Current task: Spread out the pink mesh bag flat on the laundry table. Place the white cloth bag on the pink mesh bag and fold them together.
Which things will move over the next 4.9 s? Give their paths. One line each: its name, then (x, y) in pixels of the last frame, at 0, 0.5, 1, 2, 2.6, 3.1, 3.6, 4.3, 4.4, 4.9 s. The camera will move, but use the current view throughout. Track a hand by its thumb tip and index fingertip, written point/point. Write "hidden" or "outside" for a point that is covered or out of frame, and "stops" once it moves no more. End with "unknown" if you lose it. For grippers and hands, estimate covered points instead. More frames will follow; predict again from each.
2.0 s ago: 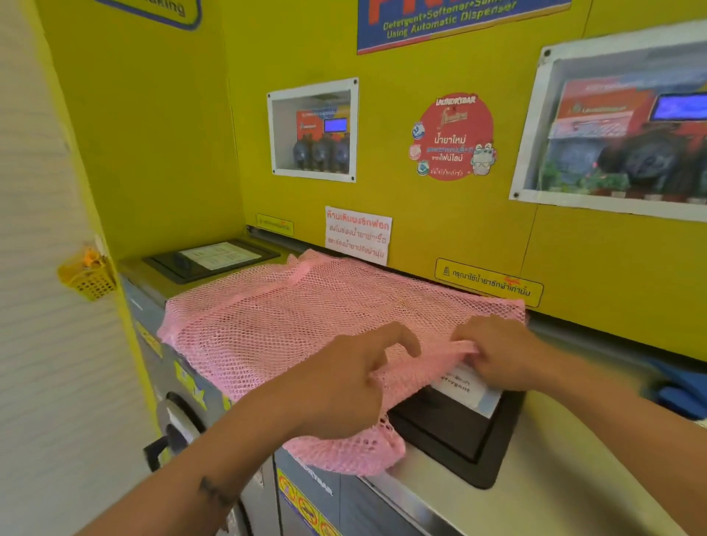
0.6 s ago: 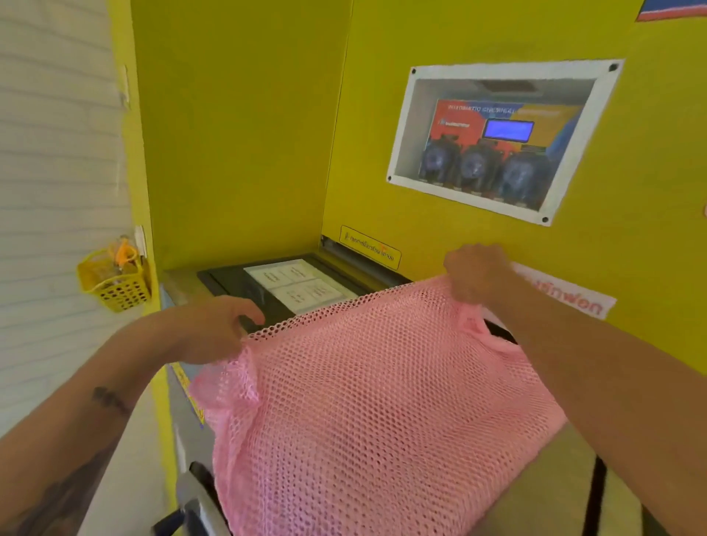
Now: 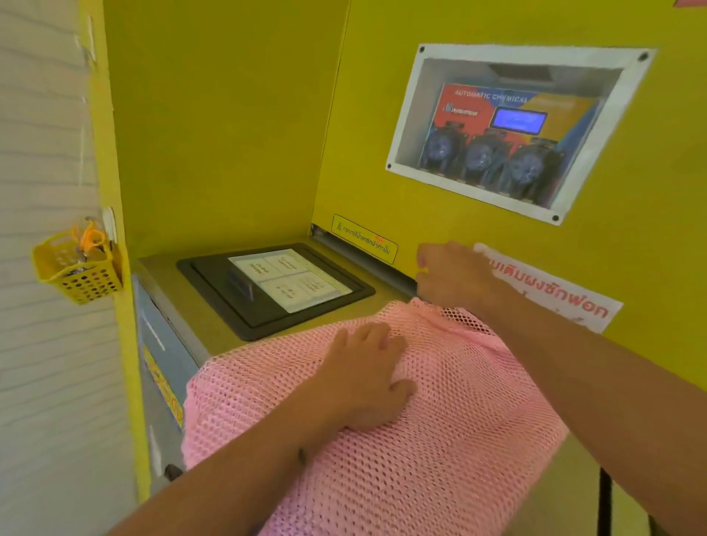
pink mesh bag: (381, 431) (365, 432) (355, 424) hidden (309, 367) stops
white cloth bag: hidden hidden hidden hidden hidden hidden outside outside outside (448, 418)
left hand: (415, 375)/(404, 332) (414, 369)/(392, 332) (441, 341)/(435, 316) unknown
right hand: (425, 288)/(426, 275) (475, 323)/(475, 317) (541, 370)/(521, 333) unknown

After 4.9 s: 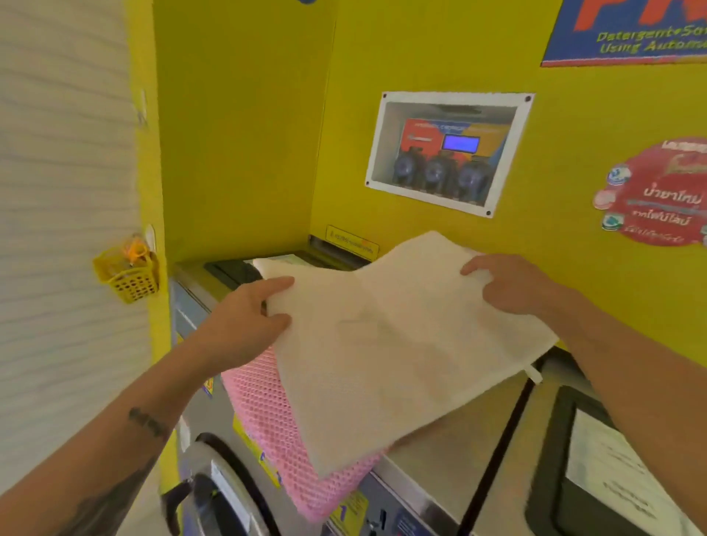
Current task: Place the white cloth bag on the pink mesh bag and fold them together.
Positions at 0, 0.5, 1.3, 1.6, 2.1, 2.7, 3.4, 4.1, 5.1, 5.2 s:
pink mesh bag: (282, 425) (282, 425) (309, 454) (353, 484) outside outside (478, 377) (438, 382) (430, 392) (442, 409)
white cloth bag: (392, 343) (349, 362) (399, 354) (412, 371) (508, 421) (480, 434) hidden hidden (445, 459) (449, 477)
left hand: (290, 314)/(293, 279) (234, 407)/(271, 323) (267, 436)/(298, 351) (323, 508)/(330, 391) outside/(458, 481) outside/(439, 512) (421, 293)/(419, 286) (428, 346)/(425, 300) (379, 401)/(361, 349) (378, 417)/(372, 362)
right hand: (487, 290)/(463, 276) (368, 362)/(371, 336) (341, 518)/(340, 390) (393, 482)/(369, 433) outside/(521, 504) outside/(513, 505) (517, 321)/(498, 296) (458, 339)/(450, 324) (475, 366)/(472, 334) (481, 387)/(476, 334)

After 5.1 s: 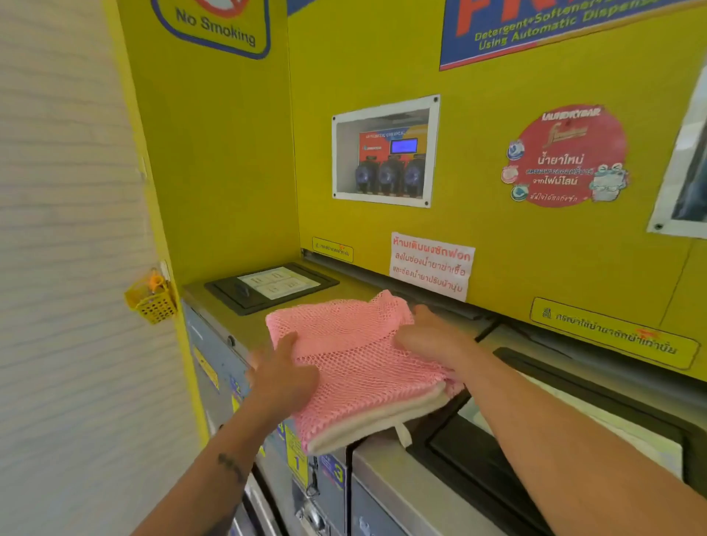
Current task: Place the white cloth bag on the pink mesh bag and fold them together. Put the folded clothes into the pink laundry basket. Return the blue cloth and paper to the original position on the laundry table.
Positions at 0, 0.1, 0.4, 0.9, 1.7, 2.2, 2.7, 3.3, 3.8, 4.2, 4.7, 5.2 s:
pink mesh bag: (353, 365) (357, 376) (337, 413) outside outside outside outside outside hidden hidden hidden hidden
white cloth bag: (376, 422) (373, 436) (354, 485) outside outside outside hidden hidden hidden hidden hidden hidden
left hand: (310, 375)/(302, 336) (302, 386)/(305, 344) (280, 427)/(282, 380) outside outside outside outside outside unknown
right hand: (400, 341)/(409, 315) (403, 358)/(408, 314) (363, 392)/(380, 314) outside/(130, 467) outside outside outside outside unknown

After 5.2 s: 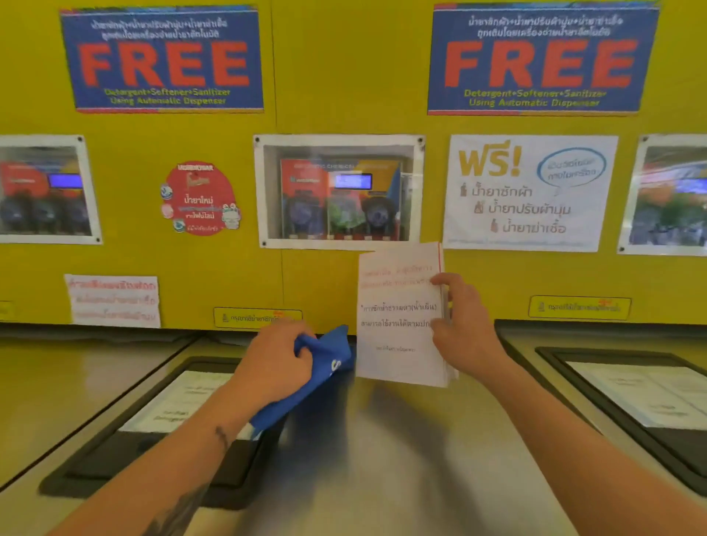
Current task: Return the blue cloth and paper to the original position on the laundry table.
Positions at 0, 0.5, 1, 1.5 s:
blue cloth: (315, 367) outside outside outside
folded paper sign: (401, 315) (136, 302) (47, 317) (8, 303)
left hand: (294, 347)/(305, 346) outside outside outside
right hand: (430, 319)/(425, 278) (173, 312)/(160, 263) (74, 325)/(55, 287) (33, 318)/(24, 288)

